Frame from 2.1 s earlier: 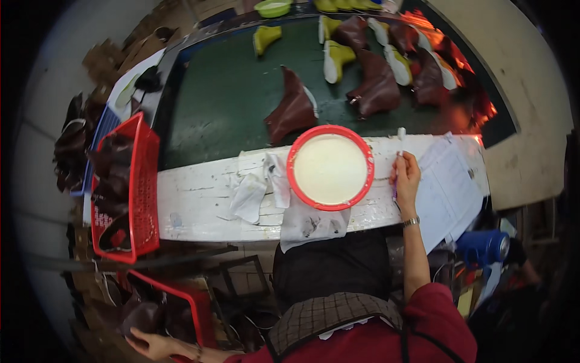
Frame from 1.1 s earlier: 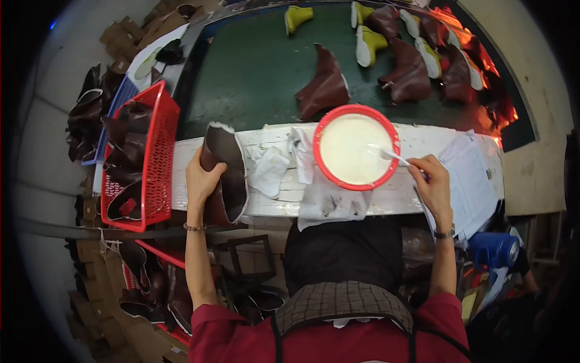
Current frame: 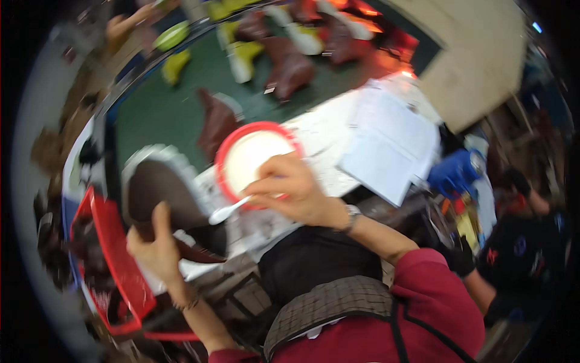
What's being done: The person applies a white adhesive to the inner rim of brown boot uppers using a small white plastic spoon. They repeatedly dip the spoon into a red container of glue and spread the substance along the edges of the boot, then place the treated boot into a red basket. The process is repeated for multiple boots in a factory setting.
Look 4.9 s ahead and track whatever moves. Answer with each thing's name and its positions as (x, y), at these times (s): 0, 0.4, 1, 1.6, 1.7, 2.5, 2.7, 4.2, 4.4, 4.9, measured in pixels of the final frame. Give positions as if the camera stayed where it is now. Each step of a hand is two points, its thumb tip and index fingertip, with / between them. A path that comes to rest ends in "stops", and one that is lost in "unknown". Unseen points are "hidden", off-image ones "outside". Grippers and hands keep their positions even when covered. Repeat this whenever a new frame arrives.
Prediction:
small white plastic glue spoon: (231, 208) (293, 147) (303, 150) (269, 159) (264, 128) (263, 175) (281, 152) (221, 197) (265, 177) (294, 124)
brown leather boot upper: (170, 201) (167, 227) (170, 203) (209, 179) (220, 181) (189, 133) (171, 146) (266, 243) (243, 250) (178, 206)
left hand: (160, 206)/(150, 199) (191, 249)/(148, 228) (194, 242)/(153, 220) (236, 228)/(188, 204) (239, 231)/(197, 210) (215, 170)/(192, 158) (193, 189)/(154, 164) (227, 276)/(241, 231) (206, 283)/(211, 237) (176, 249)/(176, 209)
right hand: (257, 197)/(255, 188) (309, 151)/(309, 146) (317, 152)/(318, 147) (291, 155)/(287, 146) (288, 134)/(285, 125) (286, 173)/(279, 167) (300, 152)/(298, 150) (243, 174)/(230, 165) (277, 165)/(269, 154) (305, 132)/(302, 132)

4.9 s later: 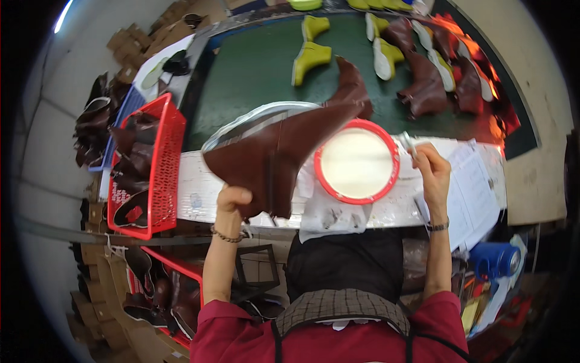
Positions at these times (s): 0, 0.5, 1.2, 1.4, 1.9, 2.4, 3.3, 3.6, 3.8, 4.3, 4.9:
small white plastic glue spoon: (409, 145) (398, 175) (404, 175) (393, 176) (388, 164) (386, 160) (397, 161) (394, 180) (392, 177) (370, 180) (350, 194)
brown leather boot upper: (272, 154) (318, 22) (349, 37) stops
brown leather boot upper: hidden hidden hidden hidden hidden hidden (235, 194) (239, 197) (226, 195) (301, 232) (296, 183)
left hand: (245, 191)/(263, 155) (303, 41)/(306, 37) (262, 49)/(247, 32) (160, 97)/(145, 85) (300, 171)/(300, 145) (293, 193)/(295, 174) (238, 178)/(198, 165) (235, 165)/(191, 159) (216, 176)/(185, 159) (303, 214)/(308, 193) (284, 167)/(280, 153)
right hand: (414, 158)/(411, 156) (409, 173)/(409, 175) (414, 171)/(413, 177) (408, 173)/(408, 177) (397, 164)/(399, 169) (396, 162)/(398, 170) (409, 170)/(413, 167) (405, 187)/(407, 183) (406, 186)/(408, 183) (389, 178)/(389, 169) (369, 194)/(370, 186)

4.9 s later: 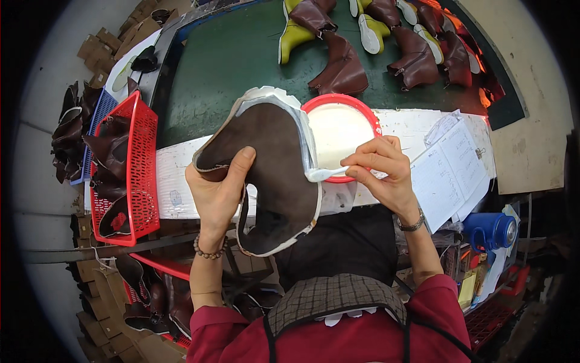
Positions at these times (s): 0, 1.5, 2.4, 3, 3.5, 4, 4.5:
small white plastic glue spoon: (328, 172) (379, 143) (345, 123) (327, 167) (370, 136) (351, 142) (293, 151)
brown leather boot upper: (267, 168) (228, 150) (275, 114) (275, 99) (247, 152) (281, 176) (328, 216)
left hand: (252, 152)/(246, 137) (225, 189)/(203, 156) (271, 164)/(231, 141) (266, 137)/(248, 112) (219, 190)/(221, 184) (239, 207)/(240, 188) (279, 223)/(286, 215)
right hand: (348, 170)/(348, 162) (392, 150)/(392, 146) (366, 129)/(367, 116) (353, 174)/(353, 168) (385, 146)/(387, 140) (368, 142)/(367, 134) (324, 139)/(319, 127)

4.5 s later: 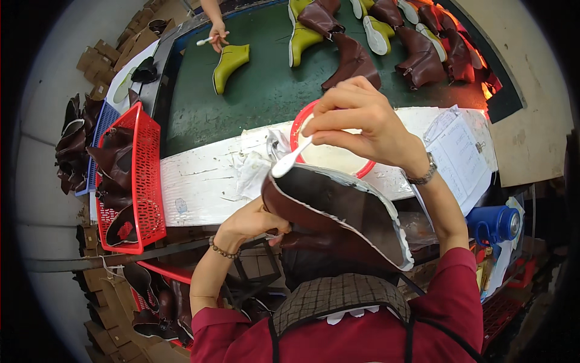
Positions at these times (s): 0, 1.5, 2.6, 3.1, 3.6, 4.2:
small white plastic glue spoon: (294, 155) (391, 130) (366, 164) (380, 144) (332, 143) (361, 138)
brown leather boot upper: (331, 218) (271, 85) stops
brown leather boot upper: hidden hidden (233, 175) (237, 179) (270, 198) (220, 154)
left hand: (283, 227)/(290, 218) (149, 221)/(136, 216) (219, 196)/(208, 181) (221, 173)/(218, 152) (250, 184)/(250, 166) (210, 149)/(192, 137)
right hand: (323, 142)/(318, 131) (398, 133)/(396, 130) (384, 166)/(387, 162) (394, 153)/(394, 146) (350, 144)/(349, 133) (376, 146)/(377, 138)

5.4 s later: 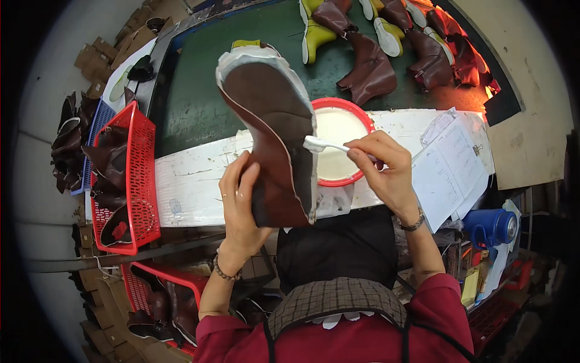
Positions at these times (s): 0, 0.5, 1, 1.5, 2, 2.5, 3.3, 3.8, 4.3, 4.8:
small white plastic glue spoon: (328, 144) (340, 136) (329, 178) (365, 149) (338, 143) (331, 141) (346, 152) (379, 136) (380, 153) (383, 151)
brown leather boot upper: (272, 136) (282, 124) (265, 98) (236, 142) (263, 186) (298, 199) (277, 190) (246, 83) (267, 15) (277, 21)
left hand: (273, 202)/(252, 162) (286, 191)/(249, 152) (281, 154)/(243, 126) (222, 191)/(214, 167) (226, 207)/(215, 169) (257, 228)/(257, 169) (235, 205)/(239, 169) (229, 114)/(236, 100) (260, 20)/(264, 27) (158, 69)/(149, 57)
right hand: (353, 153)/(352, 145) (362, 141)/(364, 129) (353, 180)/(353, 169) (382, 150)/(384, 146) (357, 144)/(354, 135) (355, 135)/(353, 125) (360, 151)/(359, 141) (389, 141)/(390, 139) (387, 155)/(389, 152) (391, 156)/(393, 154)

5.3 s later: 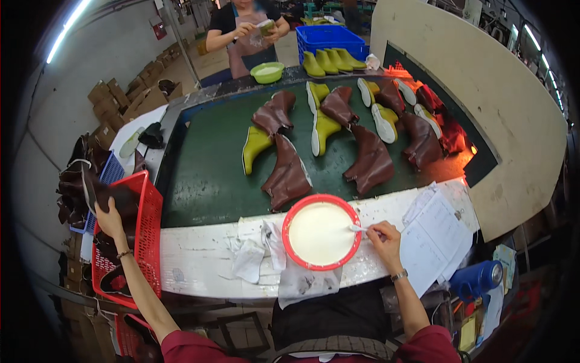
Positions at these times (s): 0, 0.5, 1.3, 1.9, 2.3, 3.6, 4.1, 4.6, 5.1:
small white plastic glue spoon: (360, 229) (353, 227) (357, 232) (316, 250) (308, 245) (354, 228) (332, 231) (318, 253) (351, 232)
brown leather boot upper: (109, 201) (232, 248) (246, 270) (267, 298) (264, 277) (230, 229) (283, 235) (272, 210) (251, 219)
left hand: (112, 200)/(98, 200) (221, 287)/(228, 266) (261, 279)/(229, 245) (258, 284)/(262, 267) (248, 257)/(250, 249) (224, 276)/(213, 246) (269, 274)/(255, 264) (269, 254)/(245, 234) (226, 255)/(218, 232)
right hand: (369, 233)/(371, 231) (369, 232)/(371, 228) (370, 243)/(370, 237) (335, 250)/(332, 243) (326, 247)/(325, 239) (366, 238)/(366, 232) (348, 239)/(348, 231) (337, 256)/(336, 247) (366, 236)/(367, 232)

